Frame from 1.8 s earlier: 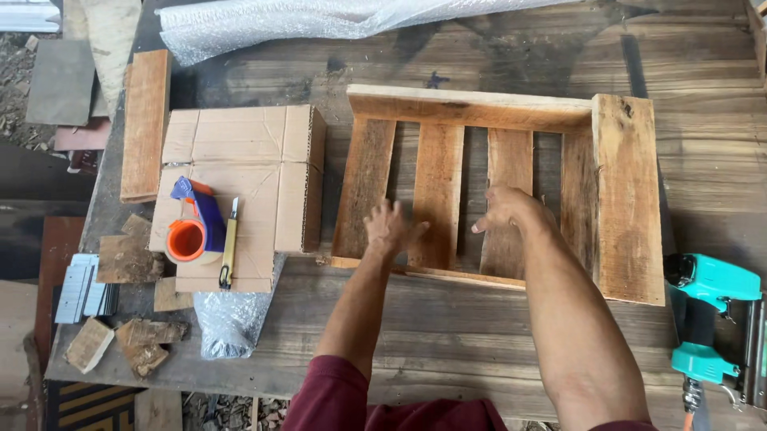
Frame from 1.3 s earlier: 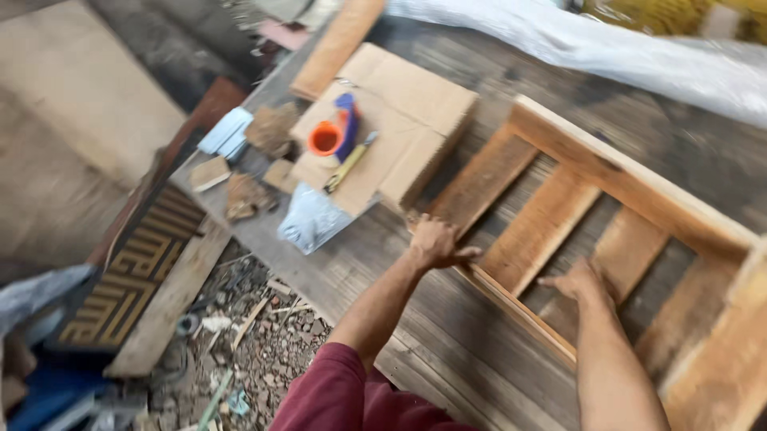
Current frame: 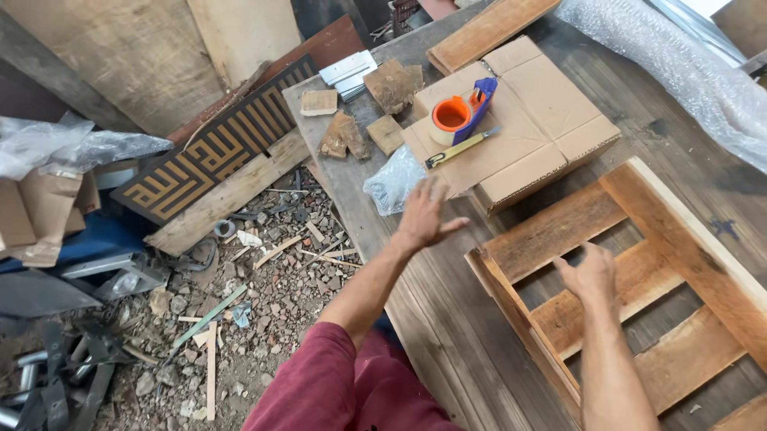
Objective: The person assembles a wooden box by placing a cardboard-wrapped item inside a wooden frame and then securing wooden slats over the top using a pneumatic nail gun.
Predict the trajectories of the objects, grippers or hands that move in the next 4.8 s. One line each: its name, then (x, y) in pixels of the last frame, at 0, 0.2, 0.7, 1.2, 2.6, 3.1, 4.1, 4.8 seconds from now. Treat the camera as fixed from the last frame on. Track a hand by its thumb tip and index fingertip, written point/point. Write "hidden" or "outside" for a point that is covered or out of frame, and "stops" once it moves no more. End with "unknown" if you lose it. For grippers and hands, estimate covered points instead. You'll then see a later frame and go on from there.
orange and blue tape dispenser: (460, 115) (460, 115) (465, 118) (461, 109) (355, 122) stops
yellow utility knife: (459, 148) (459, 148) (477, 145) (474, 158) (374, 143) stops
cardboard package with bubble-wrapped item: (509, 122) (509, 122) (509, 122) (509, 122) (508, 124) (506, 128) (614, 98) (647, 229)
left hand: (470, 222)/(449, 187) (442, 187)/(418, 159) (455, 152)/(449, 133) (459, 142)/(447, 131) (454, 134)/(436, 132) (449, 133)/(433, 138) (508, 117)/(504, 135) (532, 134)/(560, 171)
right hand: (554, 262)/(583, 246) (522, 224)/(546, 205) (452, 157)/(463, 150) (470, 154)/(478, 151) (484, 141)/(520, 134) (529, 155)/(546, 190) (547, 107)/(666, 45) (682, 117)/(719, 134)

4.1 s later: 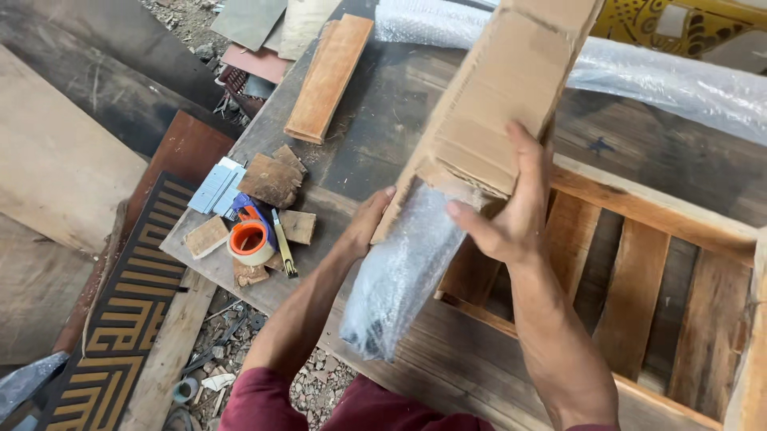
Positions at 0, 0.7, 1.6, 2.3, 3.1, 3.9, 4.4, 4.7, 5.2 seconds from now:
cardboard package with bubble-wrapped item: (479, 138) (563, 221) (532, 192) (554, 219) (574, 262) (572, 259) (576, 261) (581, 257) (585, 262)
left hand: (399, 185)/(402, 190) (429, 191)/(469, 203) (342, 172)/(361, 152) (418, 138)/(407, 121) (447, 183)/(433, 176) (450, 177)/(433, 170) (443, 191)/(421, 173) (448, 212)/(407, 193) (476, 263)/(443, 233)
right hand: (441, 206)/(508, 113) (538, 123)/(574, 126) (526, 118)/(555, 110) (642, 230)/(684, 248) (672, 272)/(707, 294) (662, 275)/(692, 296) (555, 212)/(591, 183) (495, 204)/(516, 172) (431, 228)/(437, 176)

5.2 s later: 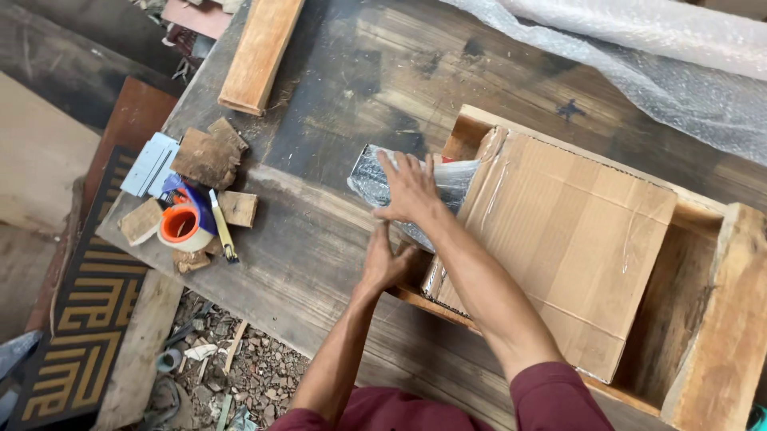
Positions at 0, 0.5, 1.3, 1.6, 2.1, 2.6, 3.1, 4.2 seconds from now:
cardboard package with bubble-wrapped item: (537, 245) (539, 241) (546, 252) (540, 255) (509, 264) (521, 265) (556, 305) (557, 273)
slatted wooden crate: (593, 273) (590, 268) (626, 282) (615, 282) (589, 277) (564, 260) (592, 292) (577, 256)
left hand: (419, 249)/(388, 215) (414, 267)/(394, 235) (483, 155)/(495, 119) (470, 156)/(476, 128) (418, 192)/(408, 161) (410, 266)/(382, 248) (447, 328)/(446, 272) (445, 280)/(451, 239)
right hand: (371, 212)/(379, 153) (382, 215)/(388, 171) (453, 335)/(452, 266) (453, 344)/(448, 270) (475, 381)/(453, 307) (575, 375)/(561, 308) (602, 419)/(611, 359) (587, 374)/(616, 359)

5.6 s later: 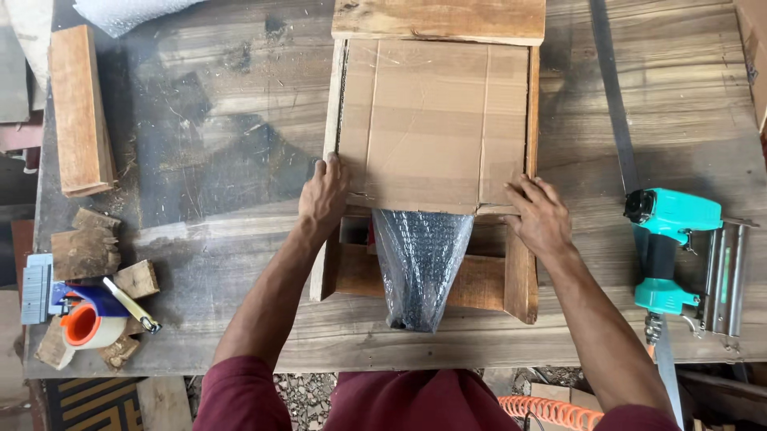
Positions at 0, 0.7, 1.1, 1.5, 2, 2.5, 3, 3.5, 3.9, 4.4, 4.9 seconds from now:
cardboard package with bubble-wrapped item: (431, 144) (430, 144) (423, 133) (417, 125) (426, 136) (432, 143) (429, 129) (431, 135) (430, 131) (426, 123) (425, 115)
left hand: (336, 187)/(341, 171) (380, 174)/(357, 128) (389, 117)/(363, 78) (391, 111)/(365, 73) (374, 223)/(362, 165) (337, 198)/(350, 167) (338, 170)/(337, 162) (338, 167)/(340, 156) (343, 176)/(339, 159) (336, 160)/(334, 155) (339, 164)/(334, 123)
right hand: (508, 218)/(505, 188) (445, 185)/(460, 147) (398, 127)/(414, 90) (392, 132)/(410, 85) (478, 230)/(481, 183) (504, 218)/(517, 180) (510, 198)/(520, 180) (508, 193)/(529, 161) (507, 192)/(530, 160) (505, 179)/(526, 170) (510, 167)/(529, 132)

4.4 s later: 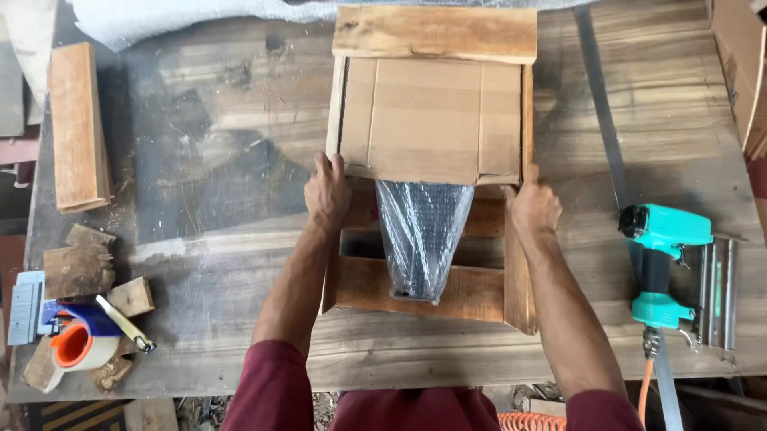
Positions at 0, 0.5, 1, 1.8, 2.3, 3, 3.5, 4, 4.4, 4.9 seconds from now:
cardboard package with bubble-wrapped item: (429, 138) (430, 130) (431, 129) (423, 112) stops
slatted wooden crate: (431, 165) (432, 158) (434, 158) (429, 168) (431, 160) (432, 146) (423, 134) (430, 132) stops
left hand: (337, 172)/(335, 167) (340, 175)/(335, 136) (337, 166)/(338, 136) (415, 315)/(390, 255) (415, 290)/(383, 266) (438, 276)/(404, 258) (424, 259)/(394, 229) (407, 288)/(404, 266) (264, 299)/(260, 289) (145, 257)/(139, 258)
right hand: (503, 191)/(524, 183) (509, 180)/(527, 146) (512, 179)/(527, 151) (424, 319)/(453, 249) (423, 287)/(450, 254) (441, 274)/(461, 243) (434, 254)/(454, 222) (411, 285)/(433, 255) (309, 315)/(279, 287) (168, 242)/(184, 239)

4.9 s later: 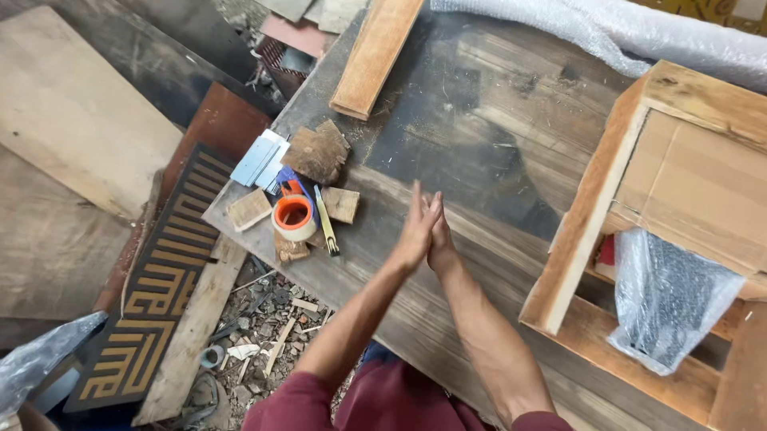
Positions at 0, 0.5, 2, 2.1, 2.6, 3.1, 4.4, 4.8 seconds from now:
stack of wooden slats: (376, 54) (381, 50) (424, 120) (422, 124) (426, 182) (444, 208) (450, 222) (450, 222)
wooden slat with dark spots: hidden hidden hidden hidden hidden (436, 203) (624, 294) (664, 332)
left hand: (419, 197)/(387, 187) (383, 109)/(352, 82) (414, 198)/(399, 177) (416, 211)/(399, 187) (430, 280)/(406, 249) (445, 293)/(411, 249) (524, 226)/(526, 248) (556, 272)/(549, 271)
right hand: (441, 196)/(429, 196) (410, 123)/(414, 133) (402, 152)/(427, 155) (406, 162)/(431, 166) (421, 227)/(438, 223) (442, 259)/(455, 250) (717, 329)/(757, 335) outside

